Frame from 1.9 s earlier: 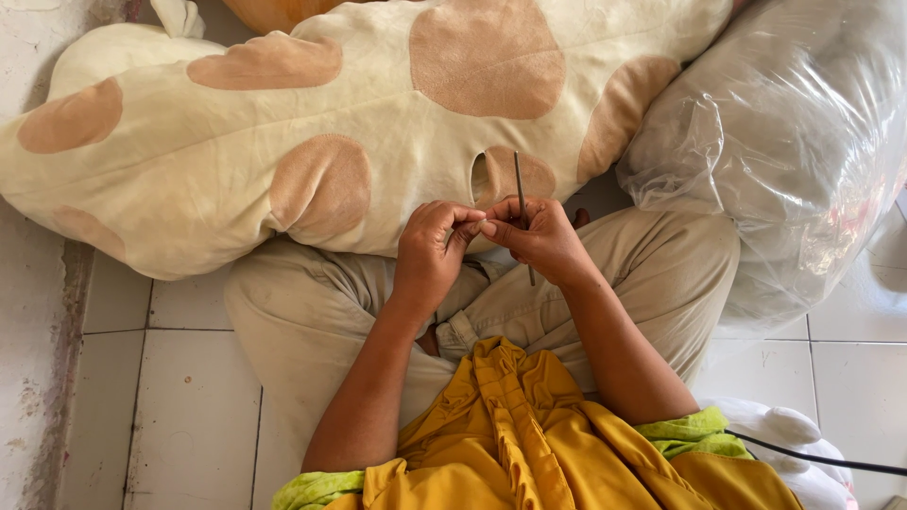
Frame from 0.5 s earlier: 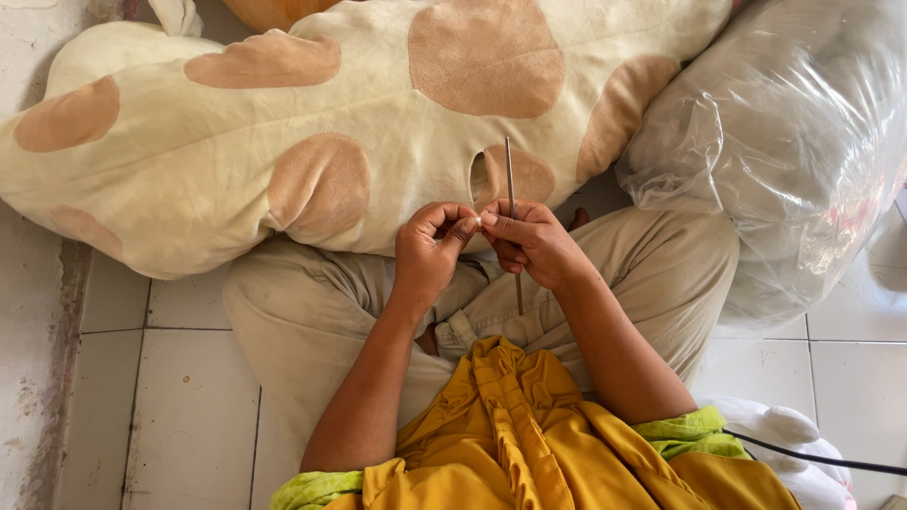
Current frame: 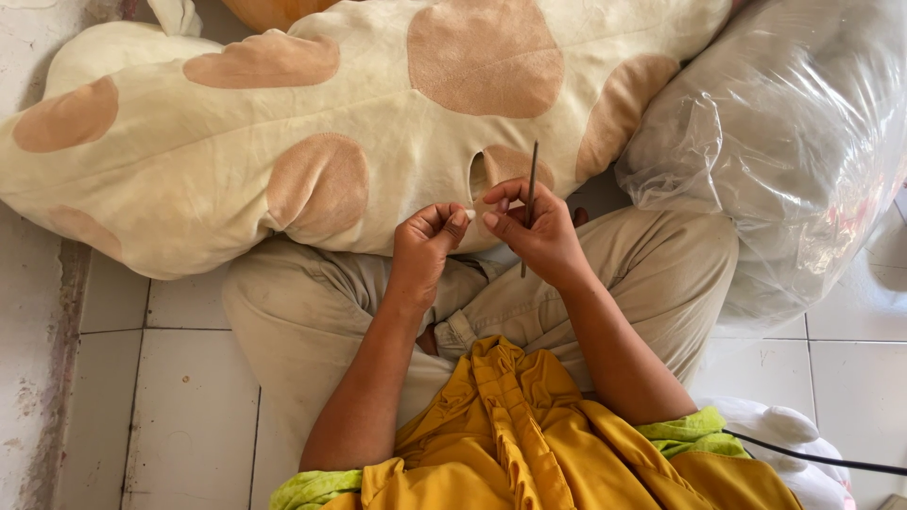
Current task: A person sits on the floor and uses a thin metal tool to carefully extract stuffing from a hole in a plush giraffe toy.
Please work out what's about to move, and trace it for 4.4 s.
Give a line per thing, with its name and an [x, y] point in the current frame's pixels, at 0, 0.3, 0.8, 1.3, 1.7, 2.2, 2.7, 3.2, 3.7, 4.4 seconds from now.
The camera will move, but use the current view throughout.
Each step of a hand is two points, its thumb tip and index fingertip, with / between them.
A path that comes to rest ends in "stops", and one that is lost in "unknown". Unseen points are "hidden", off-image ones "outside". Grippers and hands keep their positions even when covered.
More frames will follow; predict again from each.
thin metal rod: [530, 210] [512, 213] [512, 215] [513, 214] [515, 219] [518, 219] [515, 229] [527, 212] [506, 216] [516, 204]
tiny white wad of stuffing: [471, 214] [469, 217] [471, 217] [472, 218] [474, 215] [487, 213] [489, 218] [473, 214] [473, 214] [478, 203]
left hand: [467, 211]/[470, 216] [467, 215]/[471, 222] [469, 214]/[475, 216] [469, 214]/[473, 218] [472, 211]/[474, 218] [481, 212]/[482, 211] [487, 215]/[481, 217] [464, 210]/[465, 217] [475, 212]/[481, 218] [474, 205]/[472, 205]
right hand: [484, 214]/[489, 200] [475, 219]/[475, 207] [474, 218]/[475, 209] [474, 216]/[481, 213] [480, 217]/[483, 224] [491, 213]/[492, 223] [499, 221]/[495, 229] [498, 196]/[493, 213] [479, 209]/[479, 207] [485, 203]/[485, 210]

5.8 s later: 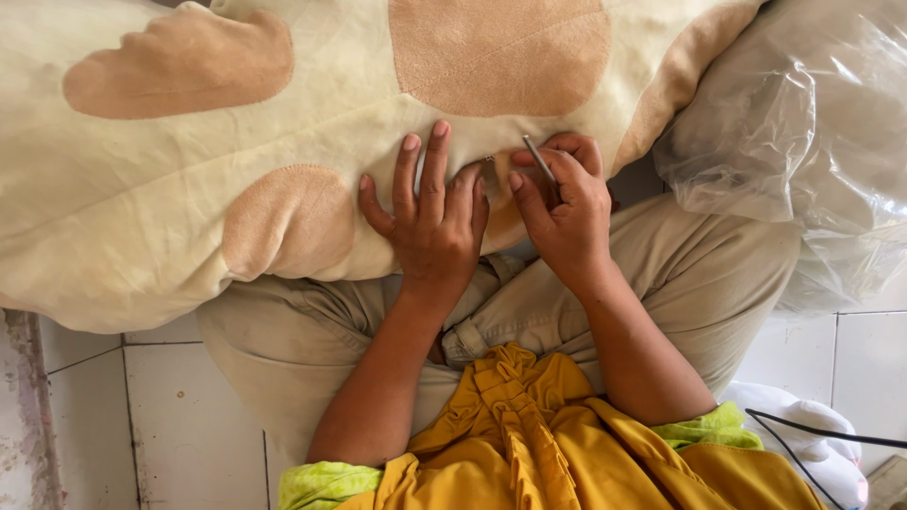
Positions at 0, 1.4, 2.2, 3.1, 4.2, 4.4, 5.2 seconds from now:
thin metal rod: [553, 178] [566, 220] [608, 226] [596, 225] [571, 216] [568, 223] [553, 213]
left hand: [482, 178]/[474, 167] [399, 171]/[332, 118] stops
right hand: [519, 168]/[521, 152] [529, 211]/[515, 199] [585, 209]/[557, 207] [574, 212]/[552, 204] [546, 200]/[528, 200] [542, 205]/[528, 203] [524, 197]/[514, 197]

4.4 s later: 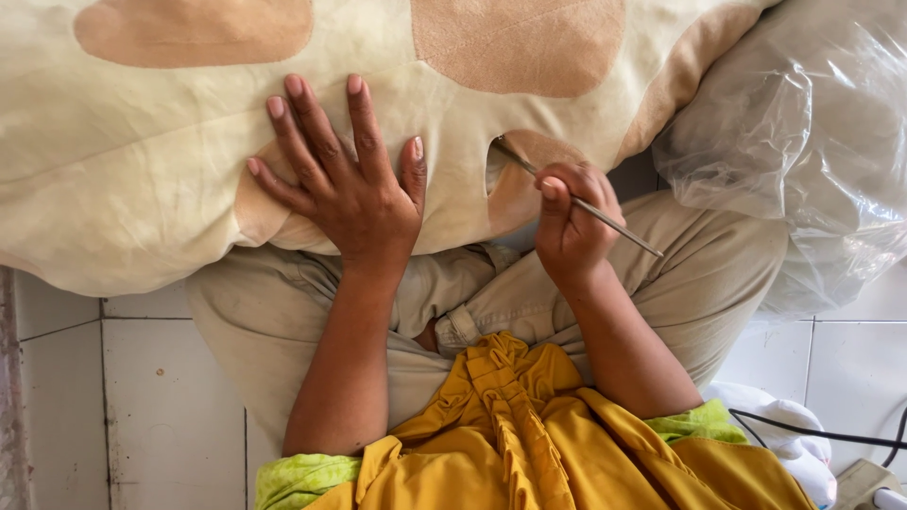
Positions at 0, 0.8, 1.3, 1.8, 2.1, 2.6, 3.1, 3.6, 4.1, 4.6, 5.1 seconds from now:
thin metal rod: [578, 200] [563, 191] [553, 188] [712, 153] [793, 135] [770, 102] [763, 125] [756, 122] [782, 106] [781, 123] [813, 100]
fluffy white tuft of stuffing: hidden hidden hidden hidden hidden hidden hidden hidden hidden [735, 95] [705, 104]
left hand: [417, 139]/[352, 81] [416, 138]/[350, 80] [417, 137]/[355, 80] [424, 130]/[364, 78] [513, 137]/[502, 110] [699, 132]/[717, 71] [720, 80]/[735, 45] [701, 83]/[697, 79] [741, 103]/[766, 66] [739, 102]/[738, 97] [710, 122]/[705, 83]
right hand: [555, 180]/[539, 180] [537, 172]/[524, 175] [526, 172]/[517, 173] [832, 80]/[811, 56] [749, 105]/[766, 139] [739, 93]/[761, 64] [728, 107]/[740, 75] [721, 112]/[727, 73] [753, 94]/[763, 89] [753, 92]/[755, 98] [765, 83]/[761, 94]

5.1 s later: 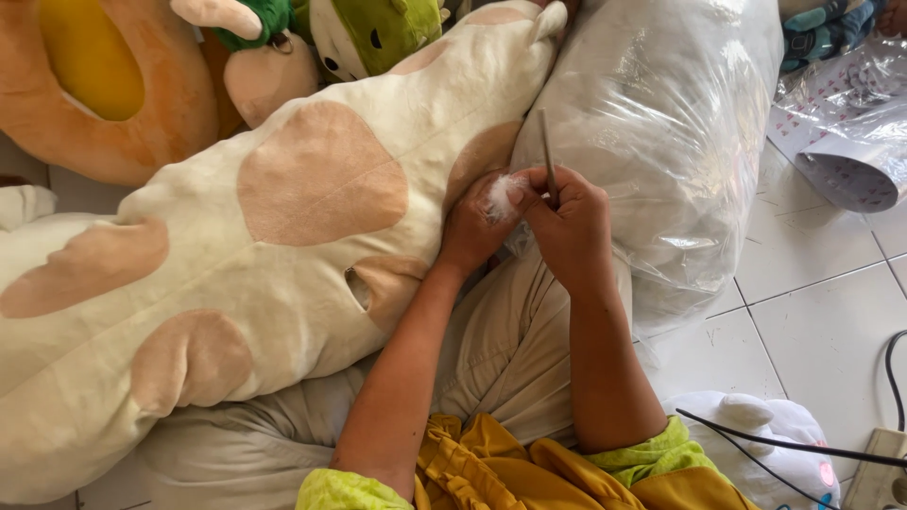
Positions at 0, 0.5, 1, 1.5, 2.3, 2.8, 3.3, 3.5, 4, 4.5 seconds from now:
thin metal rod: [551, 181] [477, 258] [463, 279] [472, 277] [463, 281] [470, 276] [464, 286] [487, 267] [455, 286] [452, 292]
fluffy white tuft of stuffing: [500, 197] [431, 263] [419, 281] [408, 282] [408, 284] [433, 270] [430, 280] [453, 258] [417, 295] [402, 300]
left hand: [523, 203]/[512, 176] [433, 297]/[381, 249] [414, 298]/[411, 290] [370, 299]/[378, 293] [374, 295]/[373, 288] [340, 301]/[342, 281] [382, 304]/[381, 285] [331, 307]/[326, 288] [419, 309]/[415, 294] [398, 305]/[404, 300]
right hand: [513, 181]/[517, 187] [435, 256]/[441, 256] [425, 278]/[430, 280] [438, 269]/[437, 273] [429, 276]/[429, 278] [432, 271]/[432, 270] [430, 283]/[429, 283] [461, 256]/[457, 257] [419, 286]/[420, 281] [420, 303]/[409, 285]

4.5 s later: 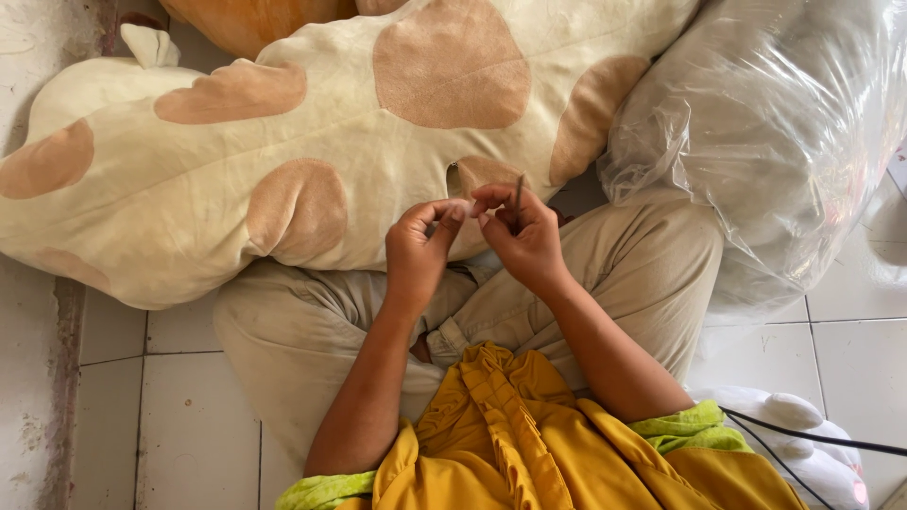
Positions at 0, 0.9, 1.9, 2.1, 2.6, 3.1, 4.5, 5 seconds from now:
thin metal rod: [516, 210] [502, 242] [515, 214] [520, 213] [514, 214] [520, 205] [511, 203] [514, 216]
left hand: [466, 207]/[470, 206] [461, 207]/[469, 225] [469, 226]/[470, 211] [473, 221]/[469, 210] [471, 212]/[464, 209] [465, 211]/[472, 225] [459, 212]/[461, 214] [470, 216]/[473, 213]
right hand: [482, 216]/[477, 194] [476, 209]/[473, 212] [474, 211]/[481, 214] [476, 208]/[480, 213] [472, 213]/[471, 215] [483, 196]/[482, 191] [471, 217]/[476, 199] [472, 217]/[471, 219]

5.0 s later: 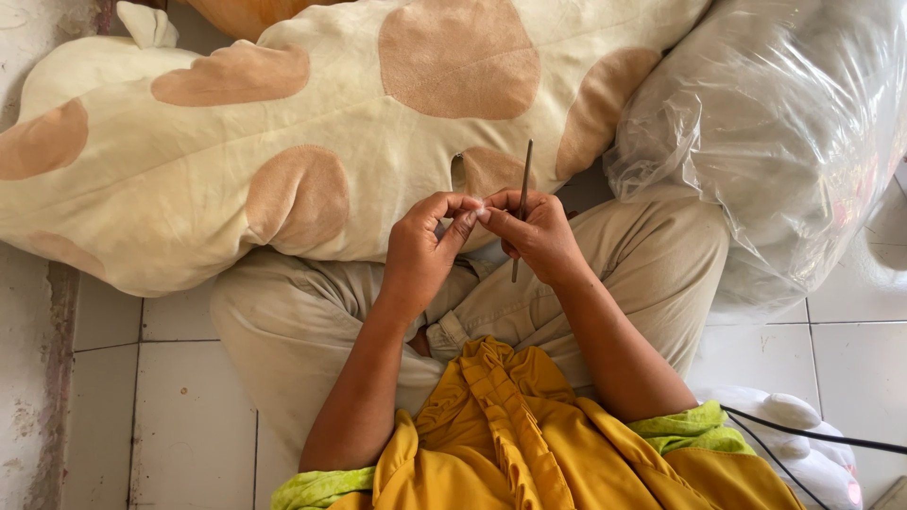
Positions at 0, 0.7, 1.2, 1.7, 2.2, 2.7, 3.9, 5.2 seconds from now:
thin metal rod: [522, 211] [520, 212] [520, 220] [521, 206] [511, 211] [509, 236] [524, 209] [509, 208]
fluffy white tuft of stuffing: [479, 211] [479, 212] [484, 206] [476, 205] [466, 204] [475, 193] [482, 205] [481, 211]
left hand: [478, 210]/[481, 206] [484, 219]/[476, 211] [485, 214]/[479, 210] [474, 205]/[479, 210] [465, 202]/[472, 208] [464, 194]/[473, 203] [481, 210]/[484, 202] [479, 204]/[486, 201]
right hand: [479, 211]/[478, 213] [484, 212]/[483, 218] [494, 204]/[491, 211] [483, 202]/[483, 202] [472, 206]/[471, 191] [483, 200]/[481, 204] [485, 203]/[490, 217] [483, 195]/[471, 195]

